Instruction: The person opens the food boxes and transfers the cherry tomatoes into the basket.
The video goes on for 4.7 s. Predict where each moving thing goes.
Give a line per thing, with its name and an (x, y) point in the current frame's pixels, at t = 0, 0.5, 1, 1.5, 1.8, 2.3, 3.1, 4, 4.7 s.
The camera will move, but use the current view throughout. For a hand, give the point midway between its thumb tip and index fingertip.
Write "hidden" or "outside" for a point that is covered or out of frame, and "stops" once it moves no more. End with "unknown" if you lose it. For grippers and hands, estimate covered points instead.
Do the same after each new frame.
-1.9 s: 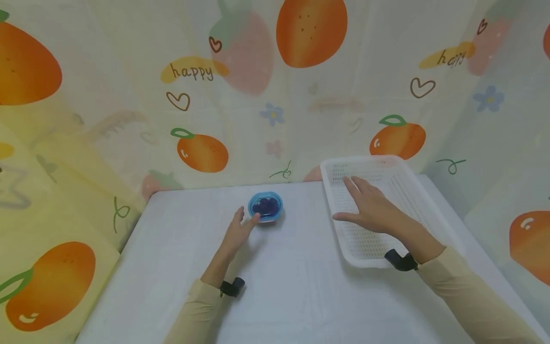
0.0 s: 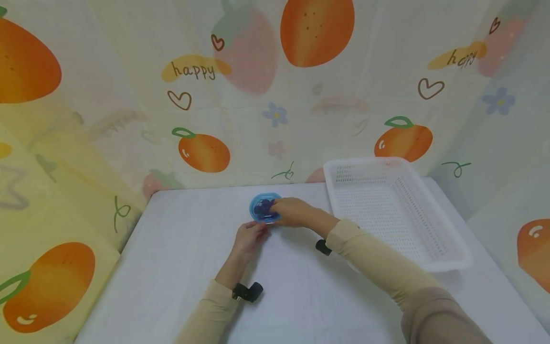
right hand: (269, 219) (271, 220) (267, 221) (265, 222) (266, 222) (265, 218) (266, 218) (267, 215) (270, 201)

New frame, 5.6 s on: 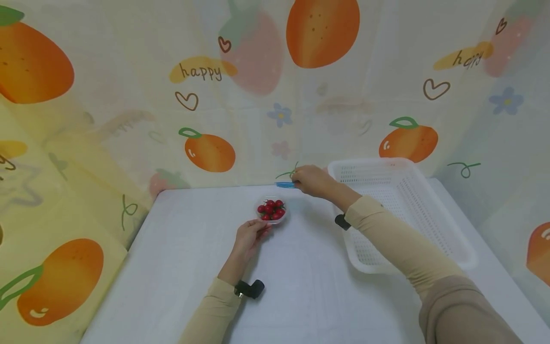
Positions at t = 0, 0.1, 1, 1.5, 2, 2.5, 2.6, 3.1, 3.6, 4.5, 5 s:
blue plastic lid: (289, 184) (290, 184) (303, 200) (303, 200) (302, 198) (300, 203) (301, 205) (301, 213) stops
right hand: (289, 186) (290, 185) (298, 190) (298, 188) (295, 188) (297, 192) (296, 193) (296, 198) (296, 198) (286, 192) (284, 189)

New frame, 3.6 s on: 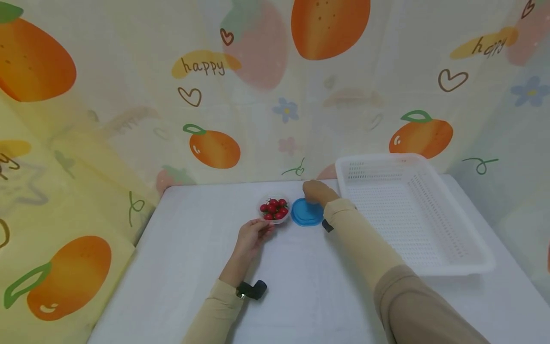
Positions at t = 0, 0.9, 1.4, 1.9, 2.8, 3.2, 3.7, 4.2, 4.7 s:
right hand: (302, 195) (292, 190) (290, 186) (281, 189) (263, 205) (264, 211) (265, 209) (265, 211) (267, 205)

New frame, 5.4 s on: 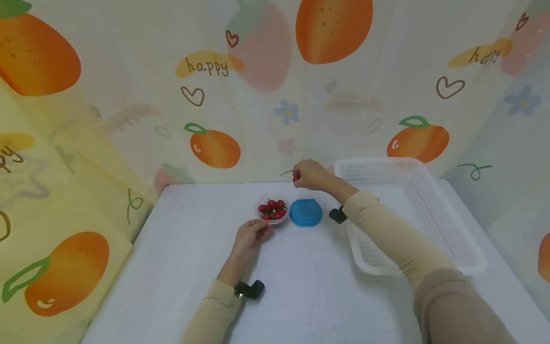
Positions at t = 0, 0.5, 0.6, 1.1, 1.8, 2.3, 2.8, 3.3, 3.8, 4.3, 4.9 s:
red cherry tomato: (296, 178) (325, 167) (330, 166) (350, 175) (349, 187) (348, 192) stops
right hand: (289, 182) (319, 169) (324, 169) (343, 175) (343, 191) (342, 187) (344, 174) (324, 165) (294, 170) (270, 190) (264, 203)

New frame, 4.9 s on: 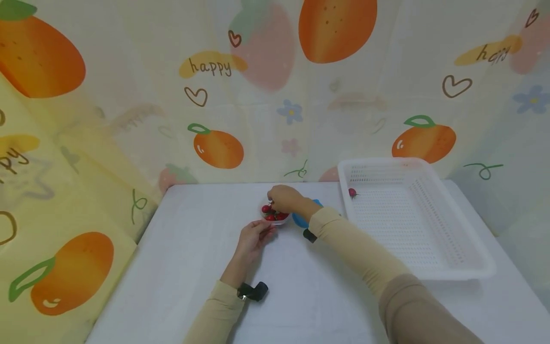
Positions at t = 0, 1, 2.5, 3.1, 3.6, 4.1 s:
red cherry tomato: (273, 204) hidden (306, 172) (340, 165) (356, 171) (360, 176)
right hand: (267, 204) (269, 209) (299, 174) (333, 166) (349, 171) (353, 180)

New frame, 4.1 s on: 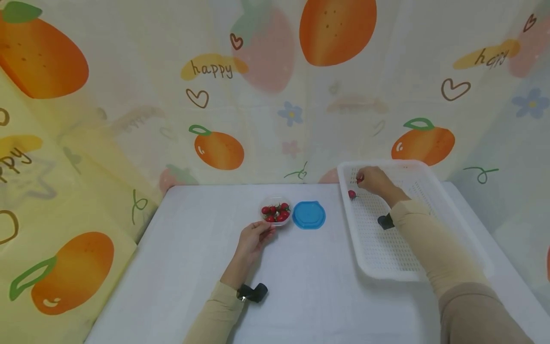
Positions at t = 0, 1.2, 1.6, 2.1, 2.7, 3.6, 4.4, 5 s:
red cherry tomato: (360, 178) (360, 191) stops
right hand: (352, 182) (353, 193) (355, 186) (346, 171) (319, 170) (274, 196) (259, 209) (259, 208)

